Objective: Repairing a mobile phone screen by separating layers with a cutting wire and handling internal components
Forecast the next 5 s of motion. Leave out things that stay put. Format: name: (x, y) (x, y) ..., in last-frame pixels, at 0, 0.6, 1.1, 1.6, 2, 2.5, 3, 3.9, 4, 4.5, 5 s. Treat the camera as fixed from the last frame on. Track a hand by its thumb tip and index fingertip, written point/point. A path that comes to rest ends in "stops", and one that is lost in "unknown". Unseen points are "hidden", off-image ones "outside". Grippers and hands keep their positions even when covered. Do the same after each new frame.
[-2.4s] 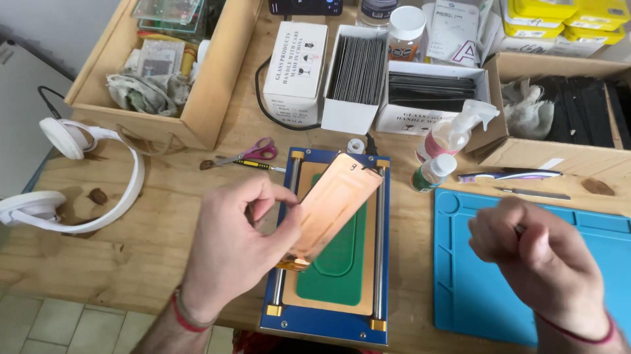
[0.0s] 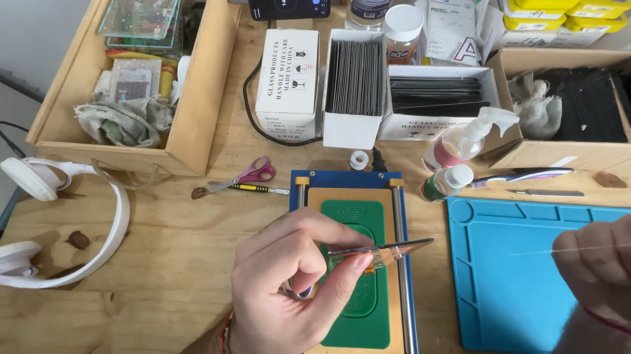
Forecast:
copper-backed phone screen: (383, 253) (385, 253) (386, 254) (388, 253) (379, 247) (387, 258) (382, 254) (389, 246) (389, 241) (390, 244) (390, 247)
thin cutting wire with small metal handle: (572, 249) (527, 239) (525, 239) (526, 241) (538, 231) (470, 257) (434, 256) (430, 235) (435, 239) (468, 230) (472, 233)
wire spool with blue label: (301, 291) (305, 286) (304, 287) (308, 286) (301, 270) (310, 267) (307, 262) (310, 254) (311, 248) (312, 254) (312, 256)
left hand: (361, 250)/(297, 292) (369, 252)/(300, 291) (370, 252)/(300, 291) (371, 252)/(302, 292) (359, 248)/(296, 274) (369, 249)/(304, 267) (365, 246)/(303, 260) (371, 238)/(311, 246) (371, 233)/(311, 241) (372, 237)/(308, 248) (372, 242)/(308, 250)
right hand: (627, 258)/outside (600, 237)/(624, 249) (598, 229)/(609, 249) (596, 234)/(615, 252) (630, 234)/(597, 245) (498, 260)/(459, 247) (447, 258)/(448, 241) (451, 253)/(450, 235) (448, 240)/(457, 225) (449, 233)/(458, 219) (452, 236)/(463, 222)

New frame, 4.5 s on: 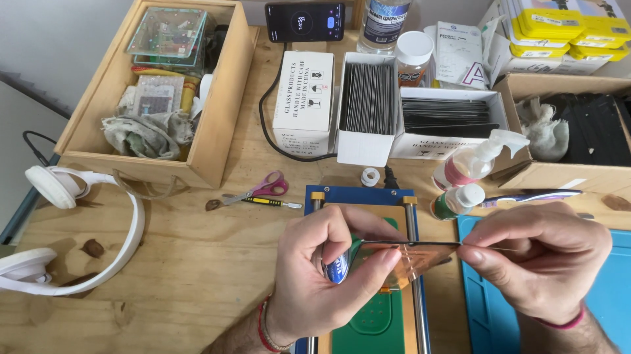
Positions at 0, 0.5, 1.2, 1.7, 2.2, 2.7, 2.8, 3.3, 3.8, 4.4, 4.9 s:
copper-backed phone screen: (408, 260) (408, 263) (400, 262) (402, 266) (402, 269) (400, 278) (401, 276) (404, 278) (406, 277) (411, 271) (414, 264)
thin cutting wire with small metal handle: (483, 248) (487, 251) (463, 245) (437, 249) (469, 263) (473, 266) (474, 265) (476, 266) (423, 254) (417, 254) hidden
wire spool with blue label: (335, 266) (335, 269) (331, 268) (333, 274) (336, 278) (296, 310) (297, 311) (301, 313) (294, 305) (291, 296) (291, 288)
left hand: (394, 252)/(331, 261) (393, 257)/(331, 263) (389, 255)/(322, 266) (391, 261)/(325, 274) (393, 265)/(328, 279) (354, 331)/(310, 305) (340, 293)/(318, 303) (341, 279)/(320, 302) (332, 270)/(314, 296) (324, 265)/(308, 288) (322, 257)/(307, 278)
right hand: (464, 250)/(473, 237) (468, 254)/(477, 240) (450, 251)/(432, 233) (462, 254)/(446, 246) (437, 276)/(428, 251) (441, 275)/(438, 258) (440, 273)/(438, 256) (441, 275)/(439, 260) (446, 274)/(448, 257) (451, 270)/(454, 254) (454, 262)/(455, 244)

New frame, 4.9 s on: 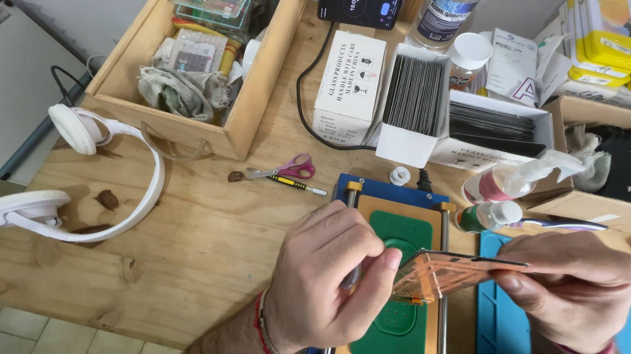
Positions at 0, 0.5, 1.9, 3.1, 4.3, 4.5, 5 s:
copper-backed phone screen: (454, 272) (450, 269) (446, 297) (442, 292) (431, 286) (428, 284) (441, 282)
thin cutting wire with small metal handle: hidden hidden (477, 313) (471, 312) (463, 323) (459, 328) (457, 322)
wire spool with blue label: (351, 277) (358, 278) (351, 306) (350, 302) (342, 300) stops
left hand: (391, 251)/(366, 270) (395, 256)/(373, 275) (393, 286)/(398, 284) (392, 280)/(397, 284) (378, 284)/(377, 297) stops
right hand: (501, 278)/(502, 259) (498, 271)/(497, 251) (511, 310)/(487, 317) (488, 309)/(469, 322) (470, 309)/(455, 327) (468, 309)/(453, 328) (465, 300)/(452, 316)

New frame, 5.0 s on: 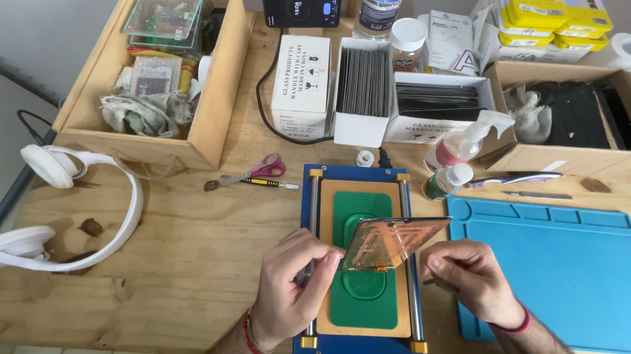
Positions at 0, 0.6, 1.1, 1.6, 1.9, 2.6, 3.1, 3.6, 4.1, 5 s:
copper-backed phone screen: (391, 241) (392, 254) (377, 310) (373, 313) (371, 313) (368, 316) (366, 317) (362, 314) (360, 313) (364, 202)
thin cutting wire with small metal handle: (429, 281) (433, 285) (438, 298) (443, 301) (441, 302) (443, 303) (442, 305) (441, 306) (440, 308) (421, 251)
wire spool with blue label: (305, 272) (302, 289) hidden hidden hidden hidden hidden hidden hidden (299, 243)
left hand: (333, 253)/(341, 263) (350, 279)/(347, 253) (347, 309)/(349, 303) (345, 319)/(349, 309) (342, 321)/(347, 312) (341, 320)/(345, 311) (338, 319)/(344, 311) (335, 317)/(342, 312) (332, 317)/(343, 312) (340, 223)/(331, 238)
right hand: (433, 260)/(425, 277) (451, 275)/(439, 279) (460, 298)/(452, 310) (468, 309)/(461, 315) (470, 312)/(463, 316) (477, 320)/(474, 324) (479, 324)/(476, 329) (479, 328)/(473, 333) (479, 330)/(474, 339) (424, 243)/(418, 254)

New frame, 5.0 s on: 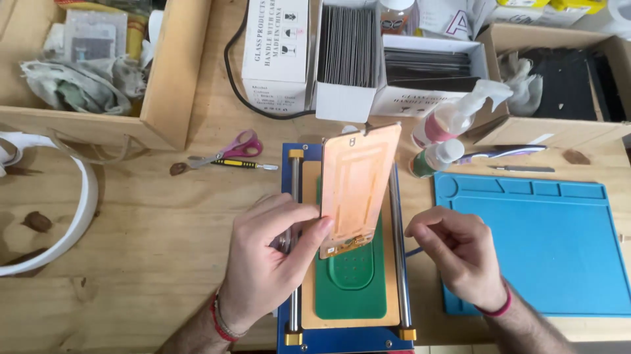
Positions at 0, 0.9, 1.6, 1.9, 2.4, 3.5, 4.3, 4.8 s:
copper-backed phone screen: (356, 191) (378, 218) (373, 221) (374, 218) (352, 191) (362, 205) (347, 260) (347, 272)
thin cutting wire with small metal handle: (414, 236) (397, 236) (404, 235) hidden hidden hidden hidden hidden
wire spool with blue label: (283, 241) (283, 251) (282, 254) (281, 255) (280, 256) (289, 254) hidden hidden
left hand: (329, 217)/(319, 232) (334, 233)/(333, 234) (311, 241)/(322, 217) (309, 239)/(320, 212) (324, 232)/(315, 224) (331, 240)/(320, 242) (341, 309)/(306, 253) outside/(306, 280)
right hand: (418, 229)/(410, 239) (404, 248)/(399, 239) (425, 239)/(410, 239) (426, 238)/(413, 237) (427, 239)/(412, 238) (429, 245)/(421, 251) (469, 303)/(469, 318) (491, 299)/(493, 306)

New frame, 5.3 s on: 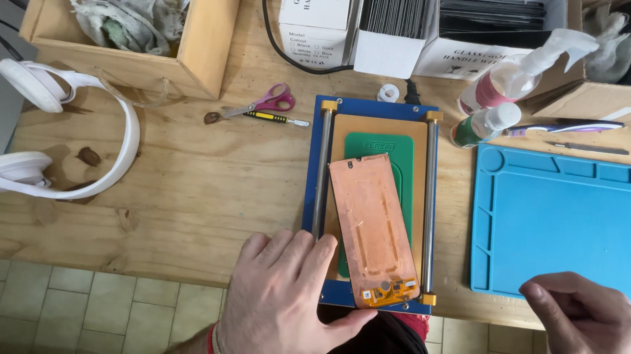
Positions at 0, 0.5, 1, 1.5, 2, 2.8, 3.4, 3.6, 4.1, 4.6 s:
copper-backed phone screen: (373, 229) (373, 216) (377, 202) (374, 199) (372, 194) (389, 198) (388, 197) (390, 205) (393, 208) (389, 203)
thin cutting wire with small metal handle: hidden hidden (473, 253) (468, 257) (473, 279) (487, 228) stops
left hand: (380, 307)/(327, 244) (372, 292)/(331, 232) (377, 279)/(332, 225) (375, 274)/(331, 225) (364, 261)/(331, 218) (374, 266)/(345, 211) (378, 265)/(348, 210) (386, 272)/(352, 213) (392, 278)/(353, 217) (394, 276)/(352, 228)
right hand: (526, 285)/(527, 296) (503, 273)/(505, 283) (508, 263)/(506, 273) (500, 273)/(499, 284) (491, 283)/(493, 297) (463, 237)/(460, 215) (439, 242)/(438, 242) (417, 285)/(427, 227) (413, 292)/(431, 231) (413, 286)/(430, 240)

